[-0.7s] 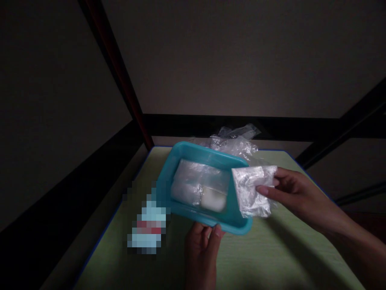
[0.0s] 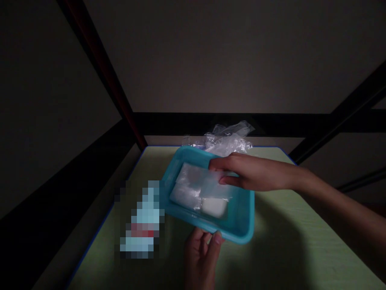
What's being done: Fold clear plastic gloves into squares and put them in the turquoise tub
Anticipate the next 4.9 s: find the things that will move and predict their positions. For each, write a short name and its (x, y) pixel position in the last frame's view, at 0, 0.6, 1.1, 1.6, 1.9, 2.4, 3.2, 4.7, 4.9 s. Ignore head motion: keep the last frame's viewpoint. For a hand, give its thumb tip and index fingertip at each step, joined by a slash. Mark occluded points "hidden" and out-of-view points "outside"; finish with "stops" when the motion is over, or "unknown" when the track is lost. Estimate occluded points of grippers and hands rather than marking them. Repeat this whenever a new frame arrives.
folded clear plastic glove square: (217, 185) (217, 197) (220, 200) (219, 202) (217, 201) (216, 201) (216, 197) (217, 200) (216, 202)
left hand: (221, 230)/(221, 225) (220, 225)/(218, 221) (218, 224)/(217, 220) (221, 224)/(218, 218) (220, 223)/(217, 217) (220, 222)/(216, 220) (219, 222)/(215, 218) (217, 223)/(216, 218) (215, 224)/(209, 219)
right hand: (222, 180)/(215, 183) (220, 184)/(214, 197) (221, 194)/(219, 205) (219, 198)/(217, 207) (220, 196)/(217, 205) (222, 196)/(211, 202) (223, 188)/(220, 200) (217, 198)/(191, 196) (218, 202)/(190, 201)

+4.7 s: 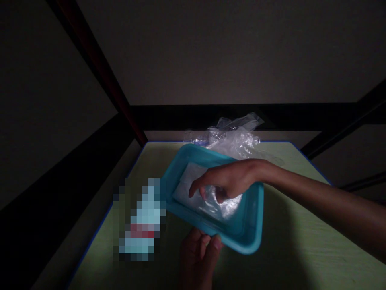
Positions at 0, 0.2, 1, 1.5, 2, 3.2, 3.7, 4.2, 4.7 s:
turquoise plastic tub: (212, 197) (213, 197) (212, 197) (212, 198) (208, 196) (151, 151) stops
left hand: (221, 232)/(219, 224) (219, 233)/(212, 223) (218, 233)/(215, 226) (221, 233)/(222, 229) (218, 233)/(219, 229) (162, 153)/(158, 163) (163, 159)/(160, 165) (220, 182)/(224, 177) (231, 181)/(232, 164)
right hand: (221, 201)/(192, 198) (221, 205)/(191, 203) (224, 198)/(193, 194) (234, 203)/(220, 213) (239, 198)/(233, 211) (290, 248)/(279, 249) (279, 248)/(266, 248) (252, 195)/(244, 193) (258, 191)/(248, 188)

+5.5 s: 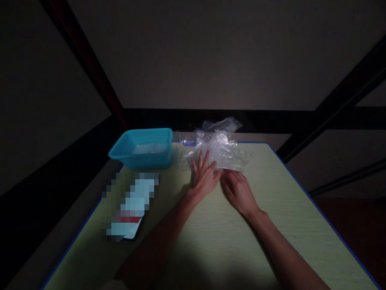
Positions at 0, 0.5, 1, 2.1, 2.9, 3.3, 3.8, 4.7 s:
unfolded clear plastic glove: (231, 160) (231, 160) (231, 160) (238, 163) (224, 193) (212, 235) (222, 251) (218, 240)
left hand: (219, 171)/(217, 165) (203, 142)/(204, 132) (211, 162)/(217, 163) (218, 170)/(215, 161) (198, 179)/(202, 177) (193, 198)/(193, 190) (198, 203)/(198, 210) (202, 208)/(209, 198)
right hand: (224, 181)/(219, 179) (217, 184)/(214, 176) (222, 181)/(220, 177) (232, 180)/(224, 171) (209, 218)/(212, 221) (209, 213)/(203, 211) (219, 222)/(212, 197) (223, 196)/(209, 190)

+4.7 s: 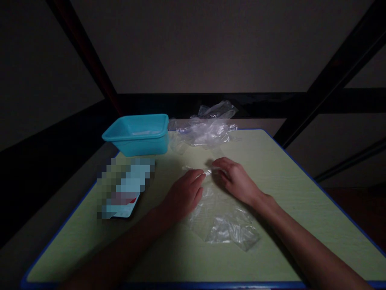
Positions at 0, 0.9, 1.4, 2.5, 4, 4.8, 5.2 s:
unfolded clear plastic glove: (218, 209) (215, 198) (215, 200) stops
left hand: (201, 185)/(207, 176) (202, 191)/(198, 172) (200, 189)/(197, 172) (200, 189)/(198, 172) (212, 212)/(208, 215) (210, 208)/(209, 213) (219, 216)/(206, 216)
right hand: (221, 173)/(208, 169) (230, 166)/(230, 168) (237, 199)/(228, 187) (275, 216)/(261, 239) (214, 211)/(218, 219) (216, 206)/(219, 217) (218, 205)/(223, 216)

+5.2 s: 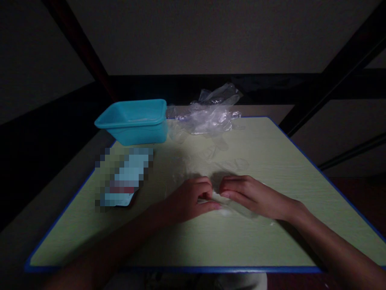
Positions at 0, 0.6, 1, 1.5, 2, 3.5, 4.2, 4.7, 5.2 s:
unfolded clear plastic glove: (217, 192) (217, 190) (218, 189) (219, 192) (221, 199) (219, 212) (220, 198) (215, 197) (212, 196)
left hand: (219, 205)/(206, 205) (218, 197)/(207, 205) (218, 196)/(206, 203) (219, 202)/(208, 206) (207, 197)/(211, 175) (203, 192)/(200, 173) (204, 180)/(203, 161) (200, 185)/(196, 161) (190, 185)/(180, 157)
right hand: (219, 194)/(224, 205) (232, 239)/(225, 210) (212, 241)/(216, 217) (242, 248)/(262, 242) (226, 179)/(220, 182) (205, 191)/(193, 173) (235, 177)/(233, 161) (203, 158)/(197, 149) (205, 158)/(202, 145)

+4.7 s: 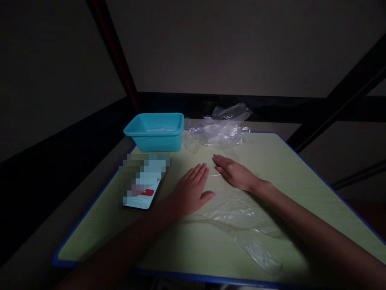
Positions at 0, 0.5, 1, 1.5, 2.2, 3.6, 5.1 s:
left hand: (214, 194)/(209, 171) (203, 194)/(194, 166) (218, 195)/(210, 173) (213, 197)/(207, 173) (214, 186)/(212, 175) (203, 182)/(214, 165) (217, 201)/(221, 209)
right hand: (216, 168)/(210, 159) (218, 168)/(214, 156) (217, 196)/(216, 175) (227, 204)/(223, 177) (228, 179)/(223, 171) (221, 185)/(219, 179) (263, 271)/(253, 271)

